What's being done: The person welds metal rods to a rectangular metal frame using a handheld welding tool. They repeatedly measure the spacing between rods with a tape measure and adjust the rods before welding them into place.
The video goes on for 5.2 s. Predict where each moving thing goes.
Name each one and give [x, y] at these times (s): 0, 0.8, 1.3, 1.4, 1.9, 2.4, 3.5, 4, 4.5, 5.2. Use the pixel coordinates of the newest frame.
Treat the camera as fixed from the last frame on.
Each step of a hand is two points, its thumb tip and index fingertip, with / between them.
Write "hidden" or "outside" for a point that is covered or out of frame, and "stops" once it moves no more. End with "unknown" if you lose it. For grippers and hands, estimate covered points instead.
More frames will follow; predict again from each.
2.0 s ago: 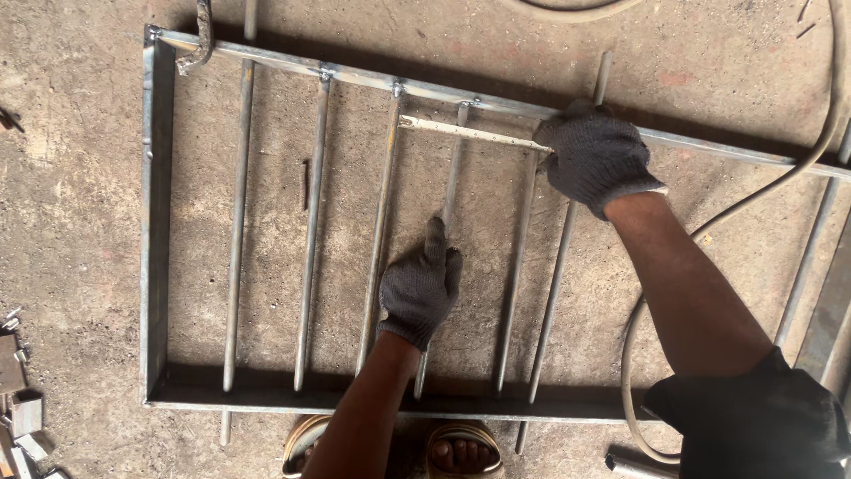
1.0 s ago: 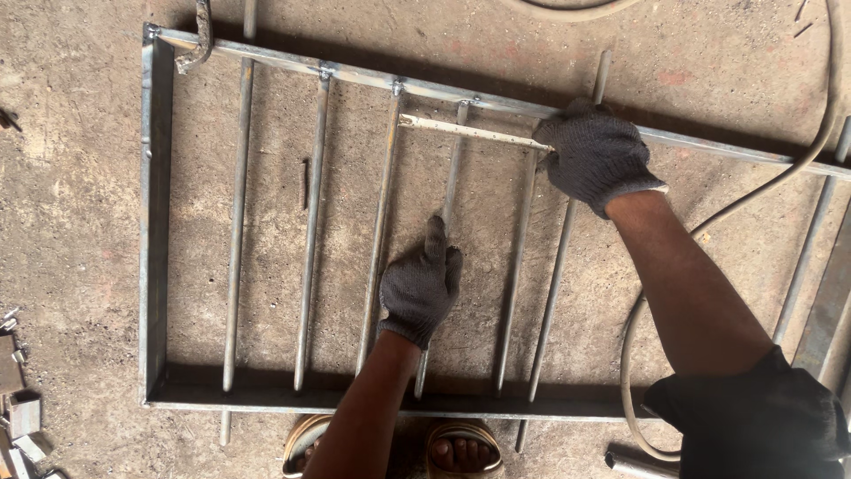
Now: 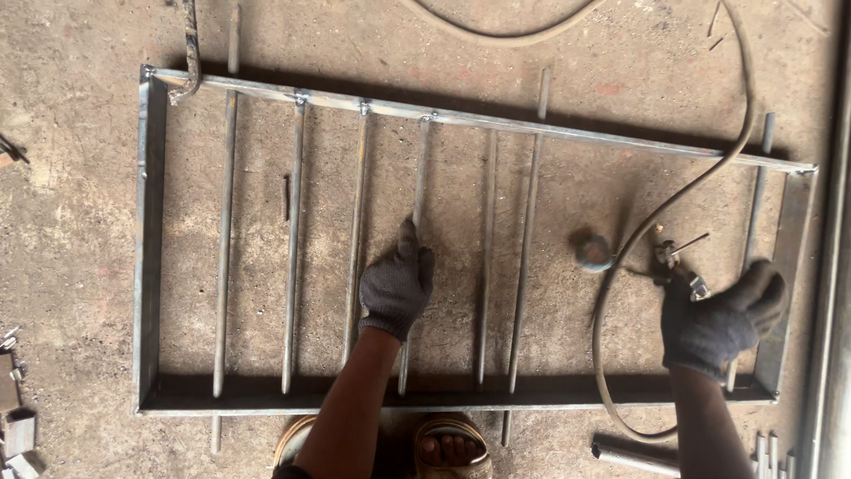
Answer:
welding electrode holder with cable: [678, 273] [648, 249] [503, 190] [495, 190] [487, 182] [484, 182] [477, 187] [497, 182] [492, 184] [484, 183]
right hand: [678, 273]/[760, 266] [617, 270]/[650, 256] [495, 217]/[514, 183] [493, 219]/[512, 186] [489, 214]/[503, 178] [494, 206]/[507, 172] [488, 214]/[498, 173] [496, 212]/[514, 169] [489, 212]/[507, 172] [485, 212]/[502, 174]

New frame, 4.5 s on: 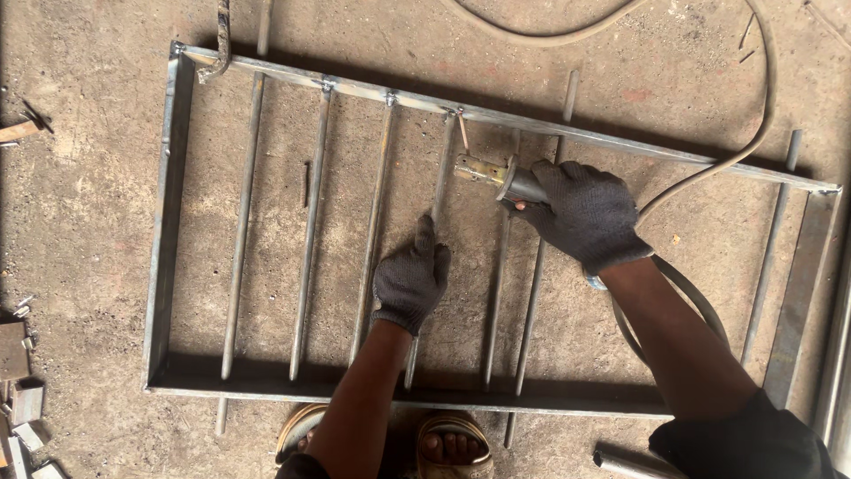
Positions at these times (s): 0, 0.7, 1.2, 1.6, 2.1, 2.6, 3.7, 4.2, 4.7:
left hand: [444, 250]/[420, 210] [445, 252]/[421, 211] [444, 252]/[418, 212] [445, 253]/[419, 213] [443, 252]/[420, 212] [442, 247]/[425, 218] [444, 253]/[420, 213] [441, 258]/[422, 214] [444, 253]/[429, 249]
right hand: [513, 212]/[534, 173] [509, 211]/[528, 174] [511, 211]/[530, 173] [515, 209]/[530, 173] [513, 210]/[532, 174] [504, 205]/[517, 164] [510, 207]/[530, 175] [508, 201]/[521, 172] [518, 191]/[526, 174]

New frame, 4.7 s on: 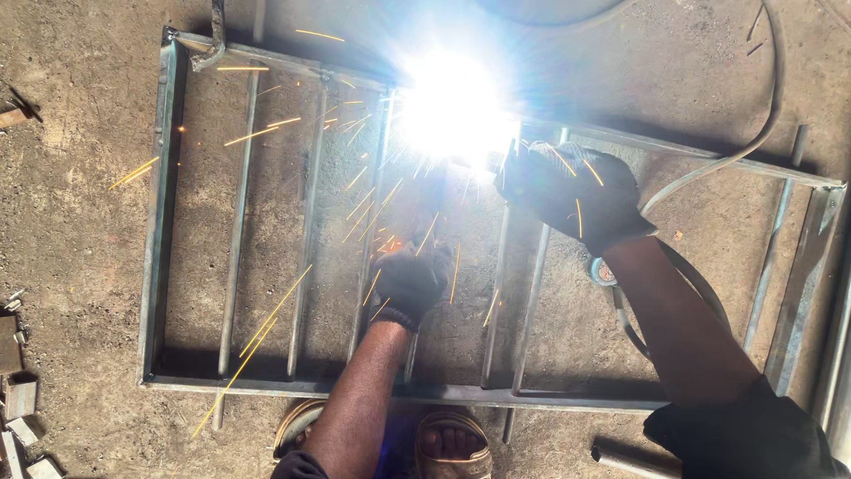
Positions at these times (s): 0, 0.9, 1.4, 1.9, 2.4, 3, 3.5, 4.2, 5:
blue tape measure: [601, 271] [601, 271] [604, 280] [628, 304] [534, 343] [572, 178] [520, 132] [520, 130] [562, 333]
welding electrode holder with cable: [515, 170] [658, 79] [662, 113] stops
round steel rod: [431, 234] [435, 233] [428, 233] [429, 248] [421, 267] [432, 250] [435, 240] [432, 240] [420, 257]
left hand: [445, 247]/[429, 243] [446, 247]/[424, 207] [440, 238]/[417, 203] [453, 245]/[405, 207] [507, 266]/[511, 266] [444, 246]/[421, 261] [448, 254]/[427, 264] [446, 251]/[431, 263] [429, 254]/[413, 208]
right hand: [522, 184]/[530, 167] [658, 87]/[678, 64] [569, 282]/[585, 263] [589, 267]/[594, 242] [493, 314]/[508, 251] [566, 178]/[559, 154] [536, 155]/[522, 135] [531, 159]/[525, 143] [535, 317]/[536, 291]

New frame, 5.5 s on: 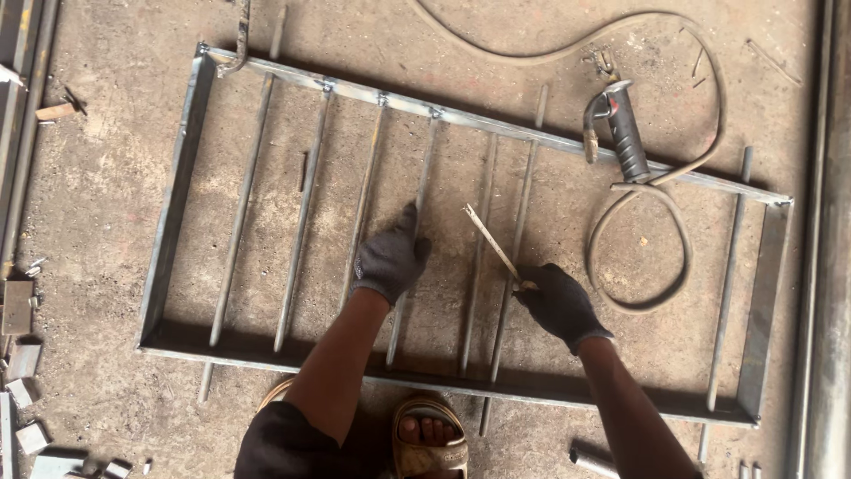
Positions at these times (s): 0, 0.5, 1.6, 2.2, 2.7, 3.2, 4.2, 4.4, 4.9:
blue tape measure: [524, 283] [503, 143] [477, 129] [480, 126] [506, 203] [534, 318] [517, 304] [517, 303] [525, 278]
round steel rod: [415, 230] [413, 215] [416, 204] [418, 205] [406, 211] [423, 251] [405, 234] stops
left hand: [426, 239]/[404, 199] [433, 233]/[427, 179] [439, 233]/[429, 183] [439, 233]/[432, 188] [424, 214]/[427, 177] [434, 207]/[423, 193] [420, 218]/[400, 188] stops
right hand: [513, 292]/[512, 272] [509, 160]/[499, 138] [481, 137]/[485, 132] [487, 135]/[488, 134] [501, 219]/[503, 198] [518, 331]/[527, 304] [506, 313]/[510, 288] [506, 312]/[510, 287] [511, 287]/[516, 278]

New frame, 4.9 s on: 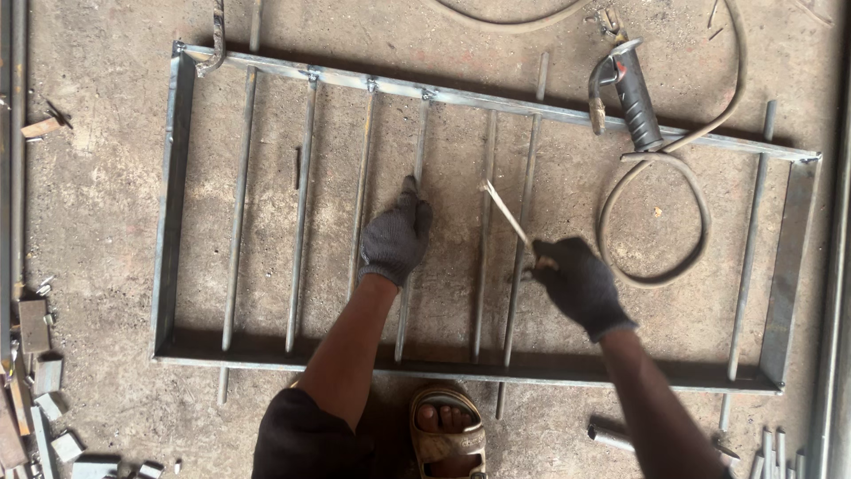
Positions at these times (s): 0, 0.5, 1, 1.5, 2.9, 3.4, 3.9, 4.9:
blue tape measure: [540, 259] [517, 200] [521, 208] [518, 209] [518, 210] [509, 124] [474, 105] [480, 109]
right hand: [526, 270]/[531, 260] [509, 218]/[514, 194] [511, 225]/[515, 201] [511, 225]/[514, 199] [509, 227]/[512, 201] [513, 151]/[514, 129] [488, 118]/[499, 112] [501, 127]/[495, 118]

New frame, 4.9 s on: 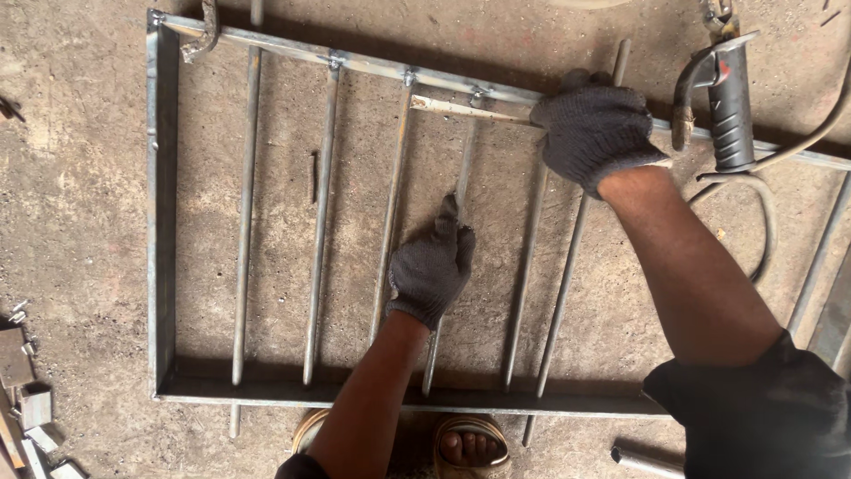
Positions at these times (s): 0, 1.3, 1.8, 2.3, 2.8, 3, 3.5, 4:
blue tape measure: [537, 122] [608, 283] stops
welding electrode holder with cable: [729, 96] [721, 69] [635, 136] [713, 97] [565, 162] [552, 157] [546, 154] [544, 151]
left hand: [466, 232]/[446, 190] [461, 224]/[444, 186] [459, 220]/[442, 183] [459, 223]/[444, 185] [461, 224]/[444, 188] [460, 225]/[444, 186] [456, 222]/[446, 190] [457, 239]/[449, 248]
right hand: [553, 139]/[546, 125] [653, 124]/[735, 57] [585, 204]/[651, 107] [615, 151]/[760, 63] [544, 229]/[581, 142] [537, 230]/[575, 137] [536, 223]/[560, 146] [539, 186]/[560, 132]

